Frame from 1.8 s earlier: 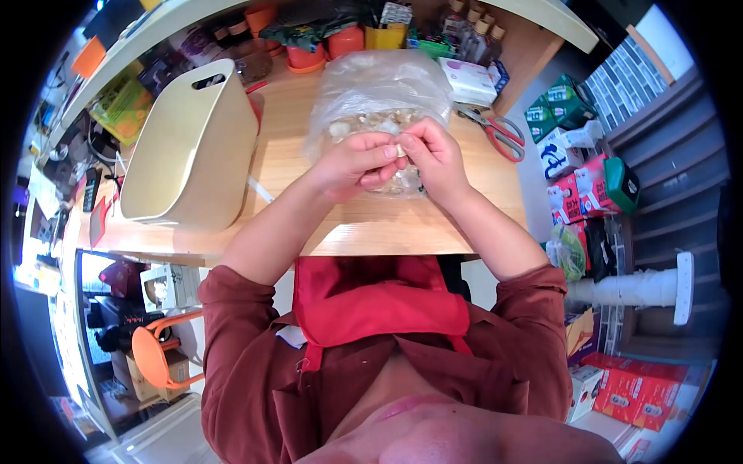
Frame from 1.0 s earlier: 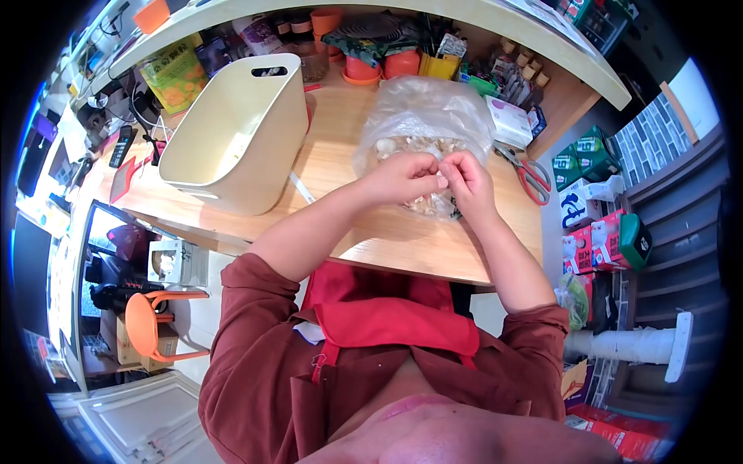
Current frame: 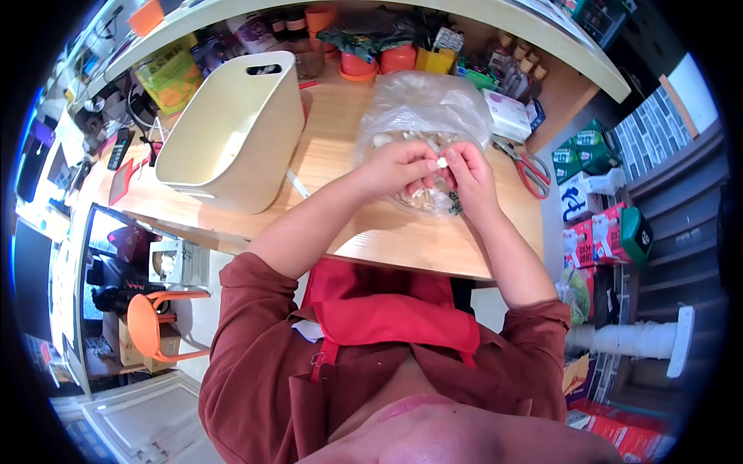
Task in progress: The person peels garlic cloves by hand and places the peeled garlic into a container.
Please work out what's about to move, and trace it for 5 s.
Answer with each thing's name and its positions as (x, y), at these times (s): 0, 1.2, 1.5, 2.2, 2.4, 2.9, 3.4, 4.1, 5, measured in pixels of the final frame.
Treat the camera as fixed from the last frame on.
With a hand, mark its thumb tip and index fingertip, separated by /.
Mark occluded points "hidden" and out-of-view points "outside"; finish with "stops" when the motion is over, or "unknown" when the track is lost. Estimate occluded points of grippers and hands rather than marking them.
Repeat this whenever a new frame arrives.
left hand: (435, 165)/(435, 172) (419, 155)/(419, 155) (424, 150)/(425, 142) (428, 162)/(432, 149) (431, 159)/(434, 151) (431, 160)/(432, 157) stops
right hand: (449, 153)/(444, 156) (456, 148)/(445, 148) (443, 162)/(438, 149) (443, 161)/(445, 150) (439, 163)/(442, 154) stops

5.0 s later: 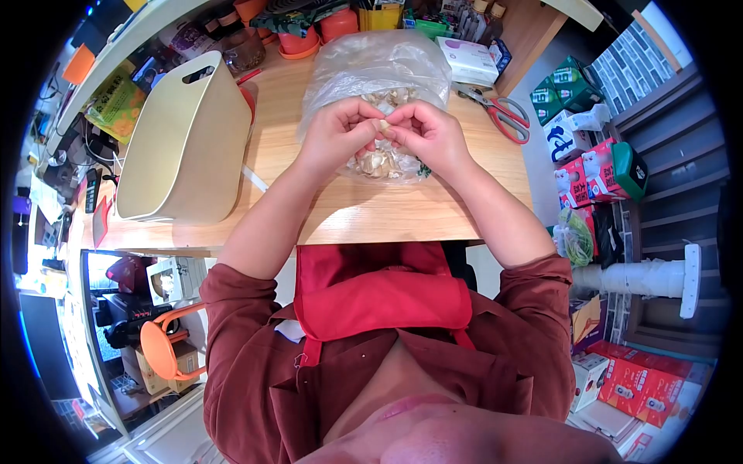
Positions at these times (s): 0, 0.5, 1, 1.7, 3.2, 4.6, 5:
left hand: (378, 123)/(381, 122) (376, 121)/(383, 114) (378, 124)/(378, 112) (371, 117)/(369, 113) (378, 121)/(374, 116) stops

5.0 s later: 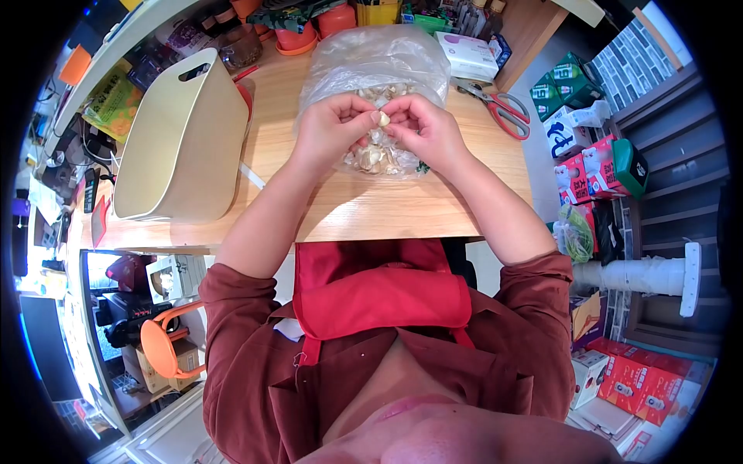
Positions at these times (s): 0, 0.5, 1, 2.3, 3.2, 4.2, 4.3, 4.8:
pale garlic clove: (383, 118) (383, 120) (384, 120) (390, 112) (388, 118) (214, 124) hidden hidden
left hand: (377, 117)/(375, 116) (377, 116)/(376, 117) (378, 119)/(378, 117) (378, 115)/(379, 102) (374, 114)/(371, 110) (360, 120)/(364, 98) (367, 130)/(370, 101) (380, 167)/(386, 137)
right hand: (387, 129)/(386, 112) (386, 129)/(387, 114) (385, 130)/(390, 116) (388, 121)/(391, 106) (384, 129)/(388, 112) (227, 131)/(201, 118) (176, 147)/(147, 141) (295, 142)/(263, 130)

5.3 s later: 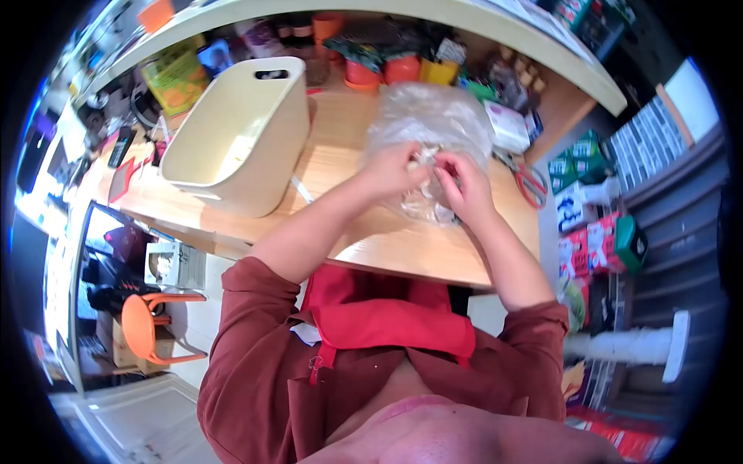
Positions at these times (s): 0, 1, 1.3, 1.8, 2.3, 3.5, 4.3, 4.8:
garlic bulb with dry stem: (424, 158) (433, 158) (423, 171) (413, 194) (404, 215) stops
left hand: (427, 167)/(418, 158) (432, 155)/(433, 162) (425, 149)/(428, 155) (431, 184)/(420, 184) (431, 197)/(426, 194) (435, 176)/(430, 167) (431, 179)/(434, 166) (429, 166)/(428, 158)
right hand: (438, 171)/(438, 159) (433, 172)/(434, 188) (434, 172)/(434, 181) (443, 165)/(440, 160) (440, 168)/(436, 162) (434, 181)/(435, 175) (434, 181)/(439, 178) (434, 179)/(442, 179)

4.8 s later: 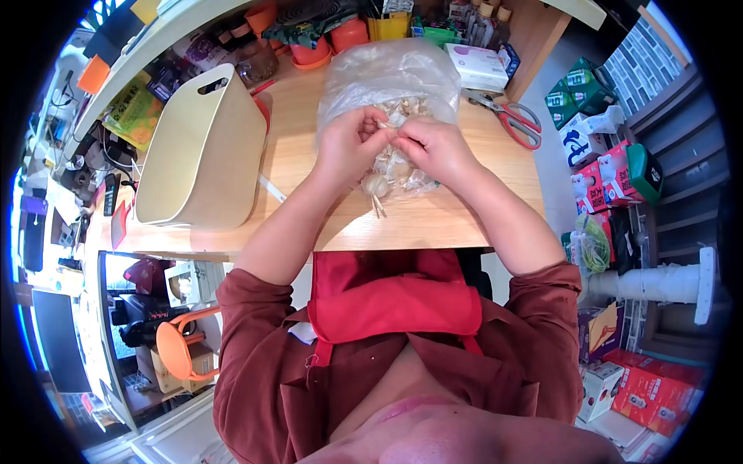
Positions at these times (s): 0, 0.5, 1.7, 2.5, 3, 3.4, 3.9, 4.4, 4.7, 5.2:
small garlic clove: (391, 131) (405, 129) (398, 127) (394, 133) (394, 135) (410, 113) (399, 123) (395, 129) stops
right hand: (396, 144)/(405, 141) (408, 138)/(405, 118) (399, 139)/(394, 123) (402, 140)/(396, 127) (398, 142)/(395, 130) (409, 121)/(403, 111) (401, 132)/(391, 112) (398, 135)/(396, 116) stops

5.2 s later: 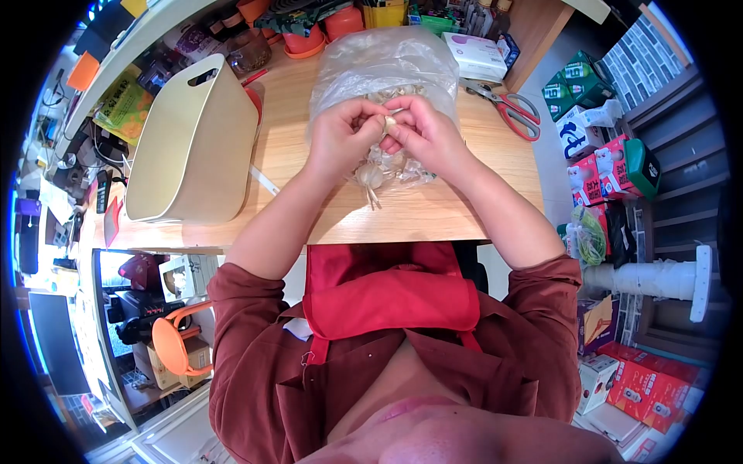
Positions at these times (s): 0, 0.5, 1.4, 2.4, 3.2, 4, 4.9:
left hand: (378, 120)/(384, 116) (380, 117)/(380, 117) (382, 120)/(383, 112) (379, 133)/(383, 119) (384, 135)/(384, 122) (383, 127)/(383, 119) (381, 120)/(377, 104)
right hand: (392, 129)/(389, 110) (390, 129)/(393, 116) (391, 127)/(393, 115) (391, 137)/(392, 129) (391, 139)/(393, 131) (393, 132)/(393, 120) (394, 120)/(387, 108)

